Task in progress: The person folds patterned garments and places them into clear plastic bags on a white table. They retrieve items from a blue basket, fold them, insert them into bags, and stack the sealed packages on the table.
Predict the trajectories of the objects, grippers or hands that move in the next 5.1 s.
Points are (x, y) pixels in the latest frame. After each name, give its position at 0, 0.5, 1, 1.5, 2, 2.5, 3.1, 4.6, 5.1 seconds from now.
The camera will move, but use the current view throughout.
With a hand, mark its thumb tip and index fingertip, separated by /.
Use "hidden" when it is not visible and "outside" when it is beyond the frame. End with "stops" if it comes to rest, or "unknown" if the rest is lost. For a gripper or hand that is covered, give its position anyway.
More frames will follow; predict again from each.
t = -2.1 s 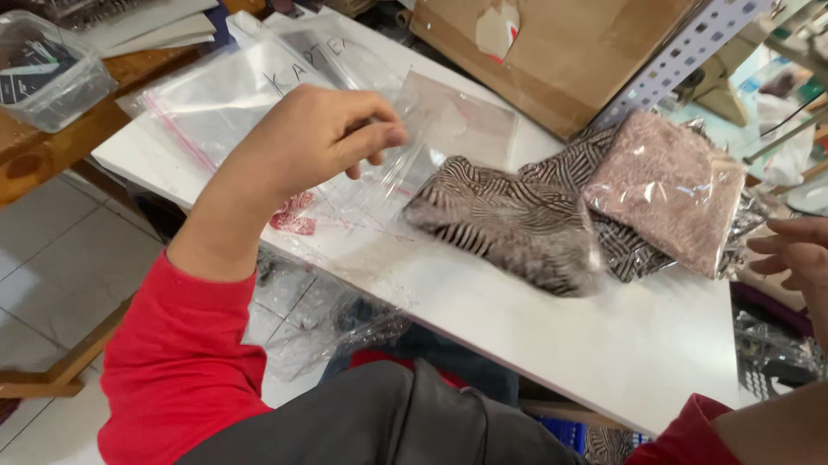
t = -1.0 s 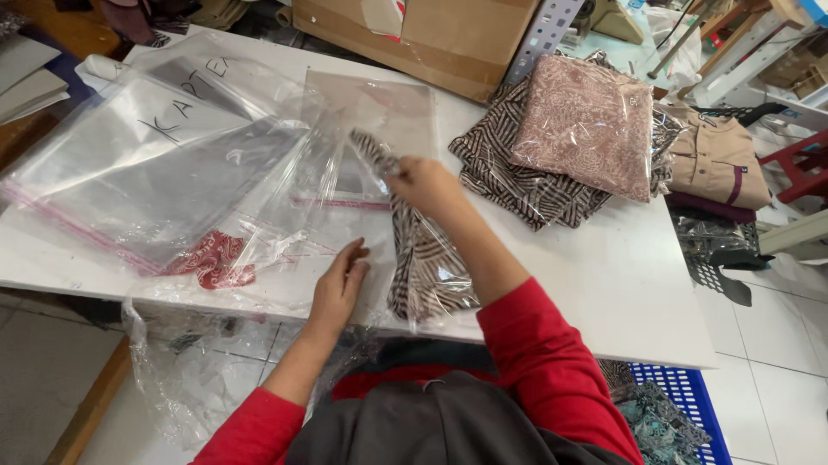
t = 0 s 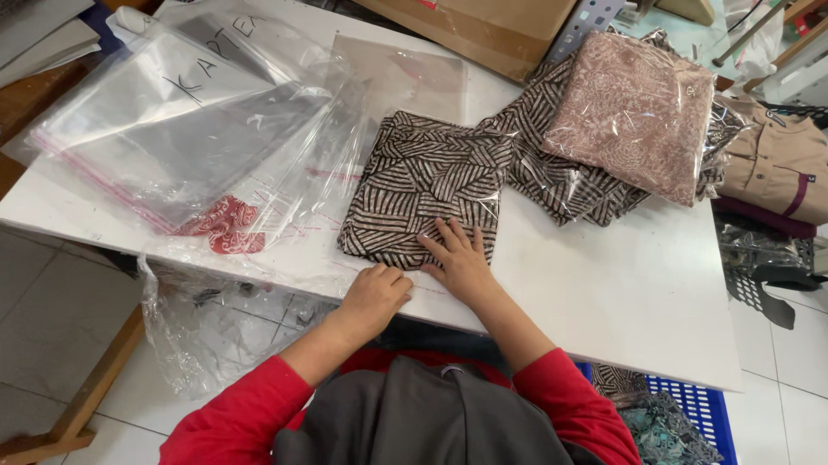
striped garment in clear plastic bag: (427, 194) (426, 200) (424, 190) (422, 192) (425, 187) (419, 187) (421, 190) (441, 232) (421, 235)
left hand: (409, 300)/(409, 288) (414, 296)/(413, 283) (411, 290)/(409, 285) (401, 280)/(414, 270) (403, 294)/(414, 282) (394, 278)/(403, 273) (399, 290)/(405, 287) unknown
right hand: (422, 273)/(418, 238) (419, 270)/(421, 222) (419, 273)/(420, 217) (418, 274)/(419, 218) (418, 271)/(421, 215) (417, 271)/(418, 214) (417, 278)/(417, 222) (526, 353)/(525, 346) (487, 343)/(509, 308)

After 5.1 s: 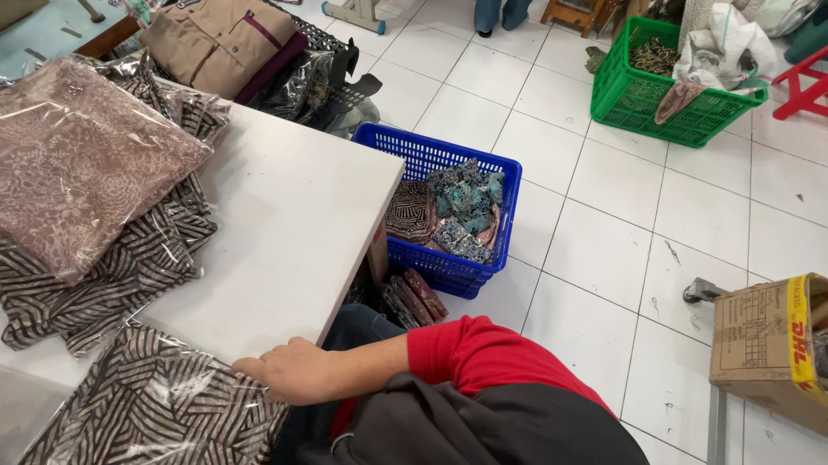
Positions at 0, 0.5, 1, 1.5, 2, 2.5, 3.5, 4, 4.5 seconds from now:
striped garment in clear plastic bag: (162, 411) (144, 423) (34, 260) (20, 185) (44, 264) stops
folded black and beige striped garment: (409, 211) (409, 211) (409, 211) (409, 211) (409, 211) (409, 211) (376, 193) (382, 174) (421, 156)
right hand: (271, 402)/(241, 366) (171, 460)/(144, 438) (274, 314)/(267, 301) (277, 308)/(268, 293) (432, 261)/(432, 258) (407, 234)/(407, 232) (406, 235)/(406, 239) (407, 209)/(406, 211) (430, 164)/(435, 166)

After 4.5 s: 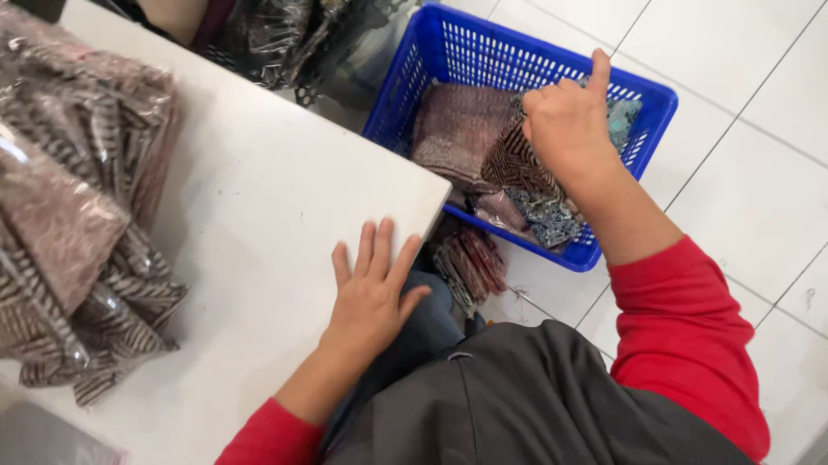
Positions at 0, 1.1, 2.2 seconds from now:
folded black and beige striped garment: (517, 158) outside outside
left hand: (425, 292)/(411, 237) outside outside
right hand: (533, 113)/(541, 117) outside (189, 413)/(180, 396)

